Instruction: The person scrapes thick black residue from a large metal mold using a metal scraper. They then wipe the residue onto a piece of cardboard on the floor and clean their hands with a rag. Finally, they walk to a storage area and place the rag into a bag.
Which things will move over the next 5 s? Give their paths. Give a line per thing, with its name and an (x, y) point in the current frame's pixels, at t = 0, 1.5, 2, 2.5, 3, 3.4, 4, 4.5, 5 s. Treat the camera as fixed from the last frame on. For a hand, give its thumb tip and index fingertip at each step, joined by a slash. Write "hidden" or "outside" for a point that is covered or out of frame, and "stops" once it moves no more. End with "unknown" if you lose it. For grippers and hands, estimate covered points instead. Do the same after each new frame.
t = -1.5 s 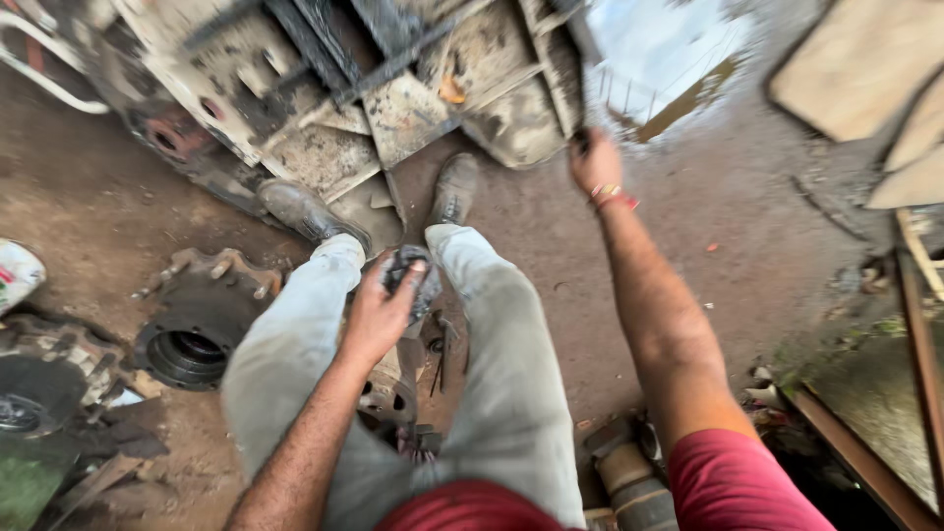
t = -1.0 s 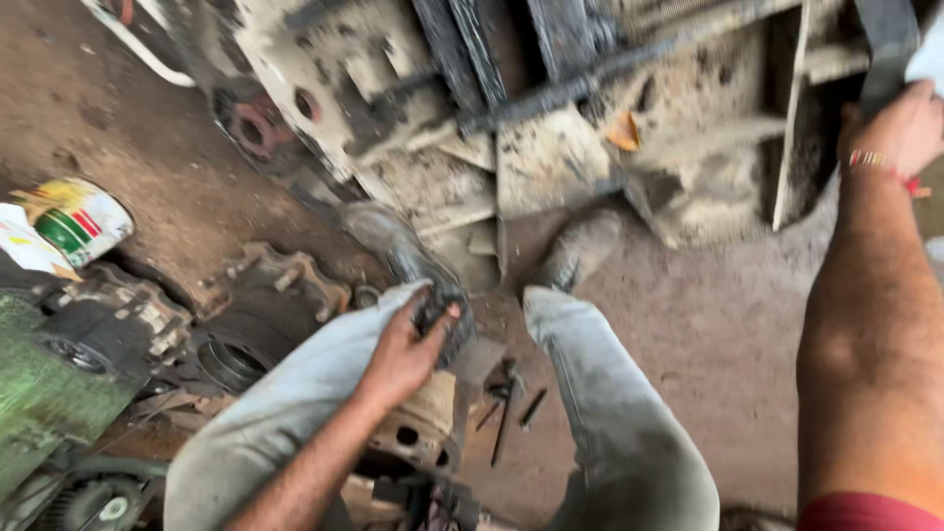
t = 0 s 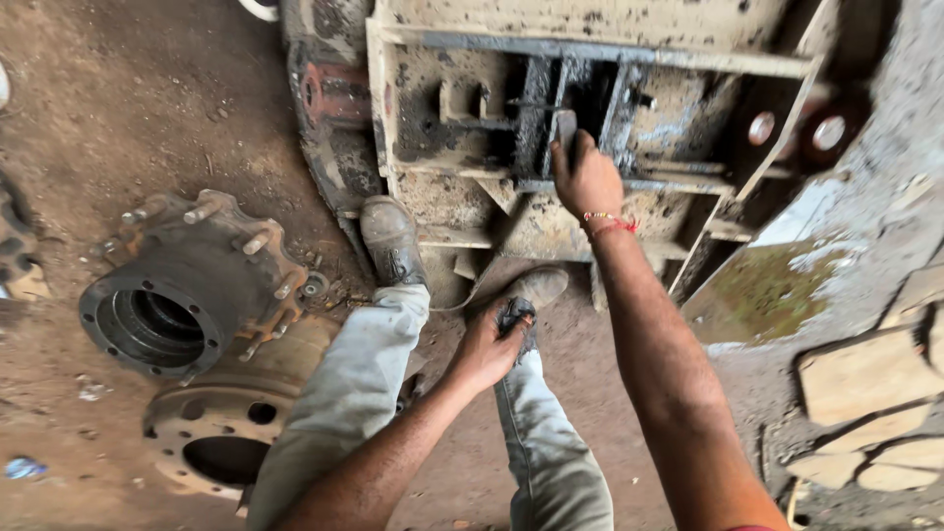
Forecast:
flat metal scraper: (566, 133) (531, 168) (531, 174) (538, 184) (550, 208) (528, 212) (525, 193) (514, 198) (510, 188)
dark greasy rag: (518, 320) (473, 285) (472, 291) (482, 305) (482, 308) (485, 307) (478, 294) (464, 292) (459, 291)
left hand: (527, 319)/(523, 310) (477, 276)/(483, 269) (476, 283)/(483, 277) (483, 304)/(480, 294) (489, 297)/(485, 283) (488, 298)/(491, 289) (481, 289)/(487, 287) (468, 281)/(478, 274) (468, 280)/(475, 280)
right hand: (556, 148)/(579, 141) (544, 166)/(538, 200) (538, 172)/(546, 214) (541, 181)/(537, 224) (538, 225)/(549, 244) (543, 222)/(535, 235) (535, 195)/(522, 197) (524, 201)/(521, 219) (519, 197)/(513, 202)

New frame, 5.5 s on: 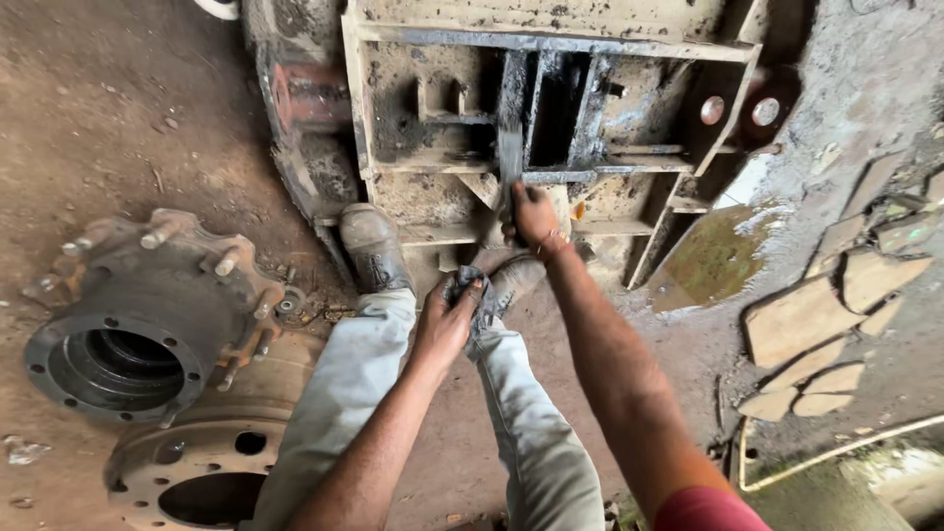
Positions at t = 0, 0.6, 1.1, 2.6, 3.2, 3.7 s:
flat metal scraper: (510, 171) (507, 180) (504, 152) (514, 119) (529, 113) hidden
right hand: (518, 184)/(512, 200) (510, 184)/(505, 199) (514, 152)/(504, 176) (508, 126)/(507, 146) (525, 124)/(520, 138) outside

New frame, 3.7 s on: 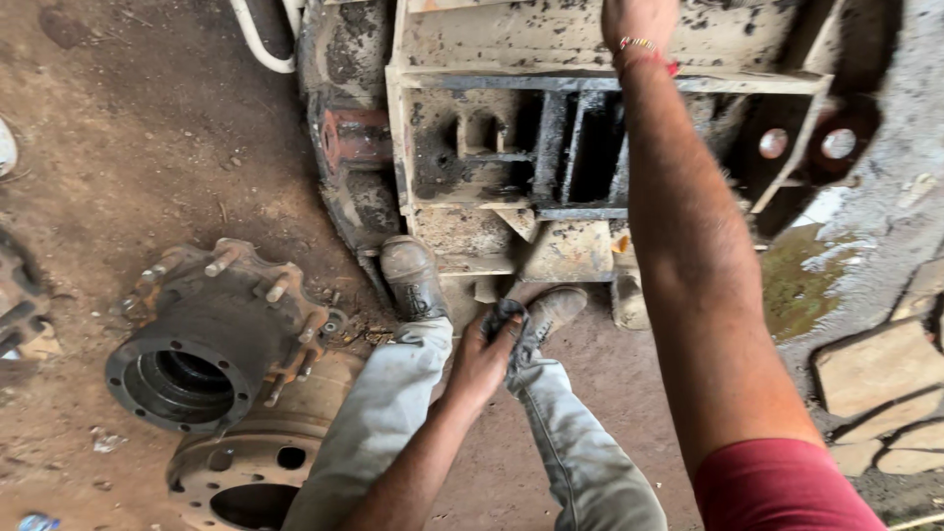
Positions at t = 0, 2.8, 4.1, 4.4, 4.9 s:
flat metal scraper: hidden hidden (638, 354) (625, 347) (661, 277)
dark greasy rag: (507, 324) (508, 322) (574, 357) stops
left hand: (516, 320)/(523, 323) (521, 307)/(525, 308) (583, 350)/(581, 344) (583, 348)/(579, 343) (576, 352)/(577, 354)

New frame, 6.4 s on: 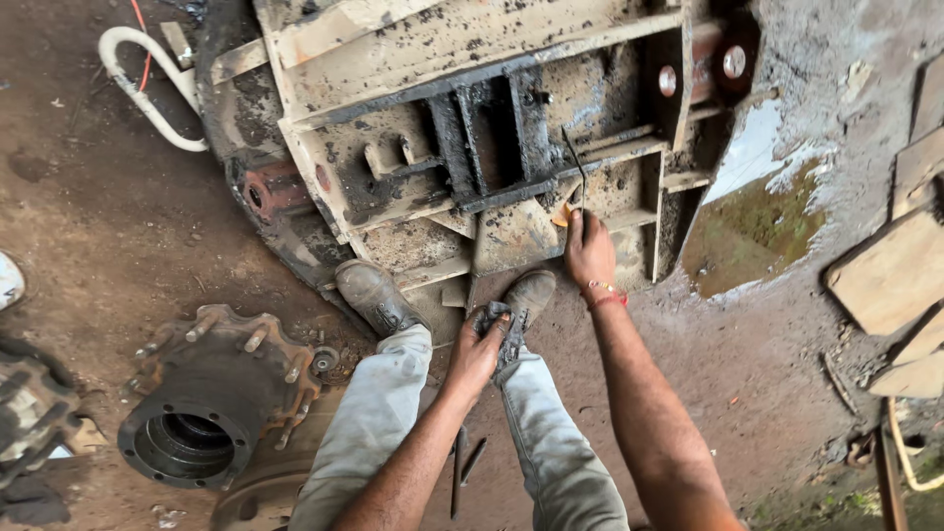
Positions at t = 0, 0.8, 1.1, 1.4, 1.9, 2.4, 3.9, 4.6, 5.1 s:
flat metal scraper: (583, 177) (526, 177) (524, 165) (556, 190) (515, 178) (634, 153) (592, 69) (577, 69) (573, 119)
dark greasy rag: (500, 327) (481, 321) (471, 324) (457, 319) (447, 314) (428, 312) (425, 353) (426, 353) (431, 358)
left hand: (503, 318)/(508, 316) (486, 312)/(492, 308) (471, 312)/(478, 306) (454, 309)/(459, 299) (447, 303)/(451, 295) (433, 302)/(442, 300) (428, 343)/(432, 342) (431, 344)/(434, 343) (437, 354)/(434, 348)
right hand: (574, 213)/(581, 219) (526, 209)/(543, 197) (513, 201)/(532, 200) (537, 215)/(561, 205) (508, 204)/(530, 200) (645, 196)/(654, 174) (615, 84)/(619, 68) (601, 83)/(602, 75) (604, 120)/(594, 110)

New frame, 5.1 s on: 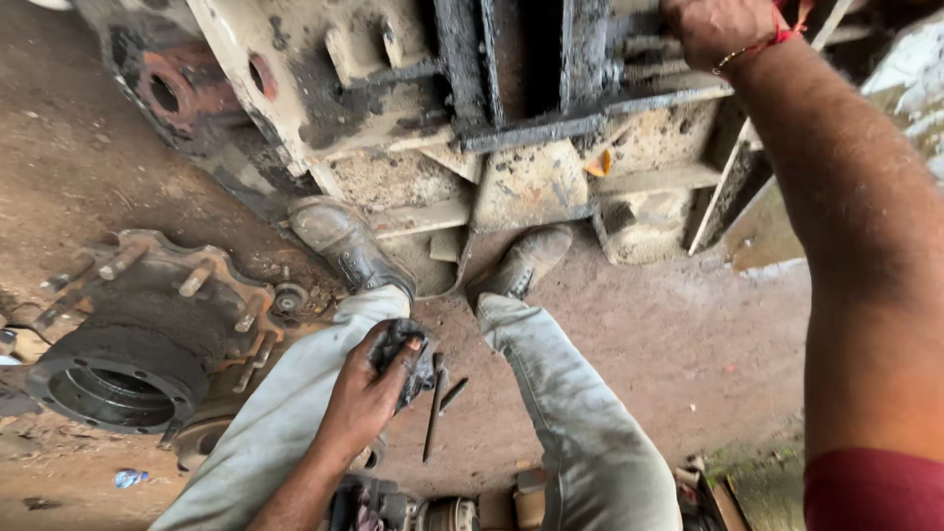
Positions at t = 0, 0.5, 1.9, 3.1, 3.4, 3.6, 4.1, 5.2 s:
flat metal scraper: (646, 24) (691, 45) (553, 69) (555, 88) (571, 117) (499, 164) (497, 158) (463, 151)
dark greasy rag: (404, 355) (414, 371) (473, 350) (467, 338) (465, 338) (460, 337) (414, 320) (417, 318)
left hand: (411, 354)/(410, 339) (428, 365)/(432, 353) (480, 339)/(486, 331) (471, 328)/(480, 326) (470, 328)/(481, 326) (466, 324)/(476, 324) (413, 306)/(428, 300) (419, 306)/(432, 292)
right hand: (693, 32)/(681, 13) (711, 55)/(726, 30) (540, 112)/(565, 73) (579, 96)/(589, 101) (596, 168)/(601, 153) (517, 206)/(533, 194) (491, 200)/(524, 192) (466, 188)/(495, 166)

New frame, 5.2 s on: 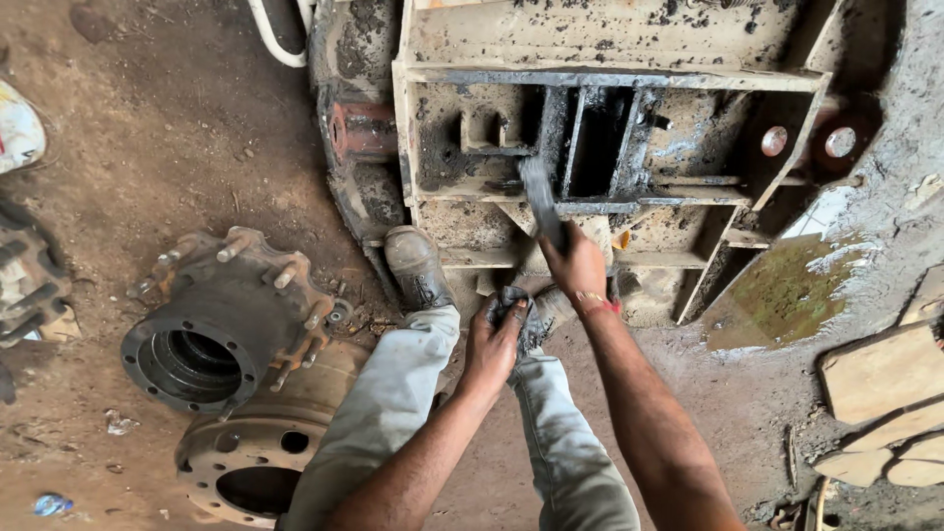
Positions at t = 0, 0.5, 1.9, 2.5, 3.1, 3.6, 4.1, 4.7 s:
flat metal scraper: (544, 209) (516, 175) hidden hidden (602, 135) (579, 358) (567, 357) (556, 345)
dark greasy rag: (513, 314) (498, 310) (470, 307) (458, 299) (481, 307) (503, 332) (536, 354) (546, 350)
left hand: (519, 304)/(525, 298) (500, 298)/(507, 291) (471, 292)/(481, 291) (462, 285)/(471, 282) (484, 299)/(490, 299) (511, 320)/(516, 316) (542, 341)/(544, 340) (553, 343)/(556, 341)
right hand: (544, 235)/(563, 224) (511, 196)/(519, 200) unknown

